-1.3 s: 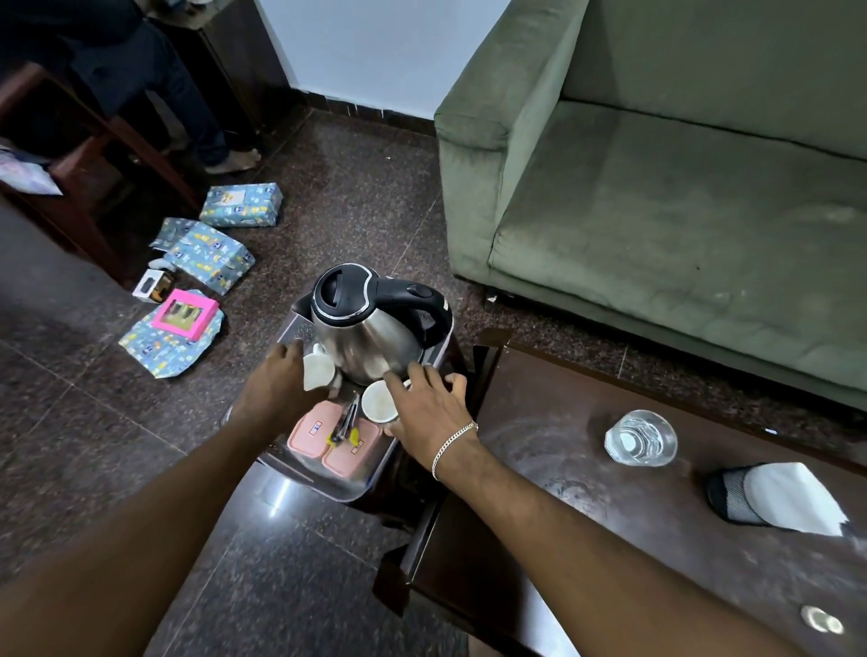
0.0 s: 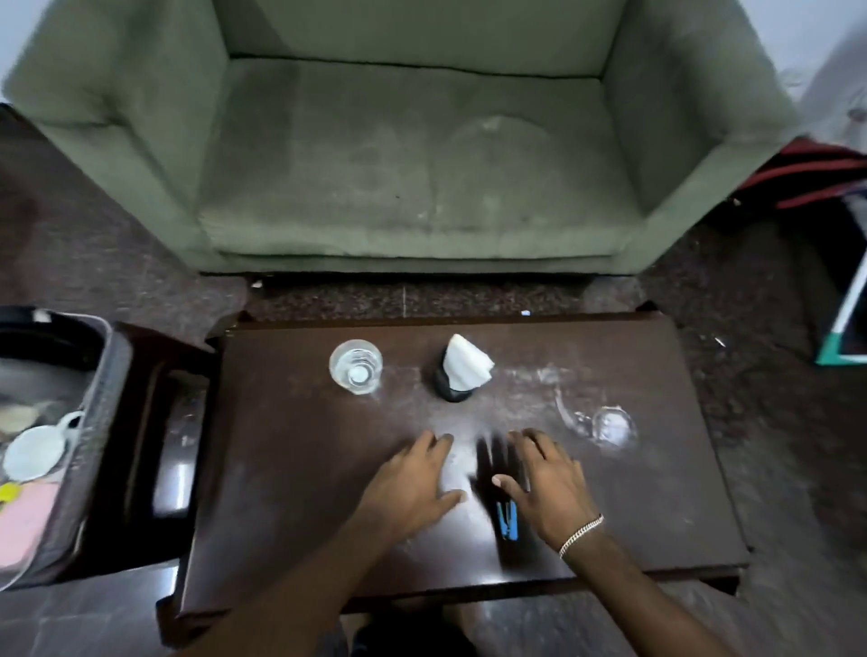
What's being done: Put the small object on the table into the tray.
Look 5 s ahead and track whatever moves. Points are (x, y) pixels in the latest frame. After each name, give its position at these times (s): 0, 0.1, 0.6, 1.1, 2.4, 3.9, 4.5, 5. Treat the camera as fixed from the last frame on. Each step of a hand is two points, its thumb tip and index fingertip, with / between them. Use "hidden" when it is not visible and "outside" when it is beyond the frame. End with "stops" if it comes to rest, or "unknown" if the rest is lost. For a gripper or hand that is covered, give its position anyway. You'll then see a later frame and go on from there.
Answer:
blue clothes peg: (507, 520) (507, 520) (430, 494) (339, 463) outside hidden hidden outside
small purple object: hidden (544, 482) (539, 484) (388, 450) (13, 506) hidden hidden (39, 502)
small round cream object: (525, 443) (525, 443) (525, 443) (525, 443) hidden hidden (504, 440) (324, 403)
left hand: (465, 490)/(449, 438) (500, 508)/(480, 461) (514, 525)/(505, 494) (351, 472)/(343, 447) outside (439, 459)/(427, 406) (434, 454)/(421, 405) (260, 443)/(234, 388)
right hand: (495, 477)/(509, 434) (530, 486)/(538, 455) (539, 493)/(537, 487) (387, 453)/(383, 449) (4, 506)/(24, 492) (469, 457)/(486, 424) (506, 441)/(504, 428) (321, 416)/(319, 398)

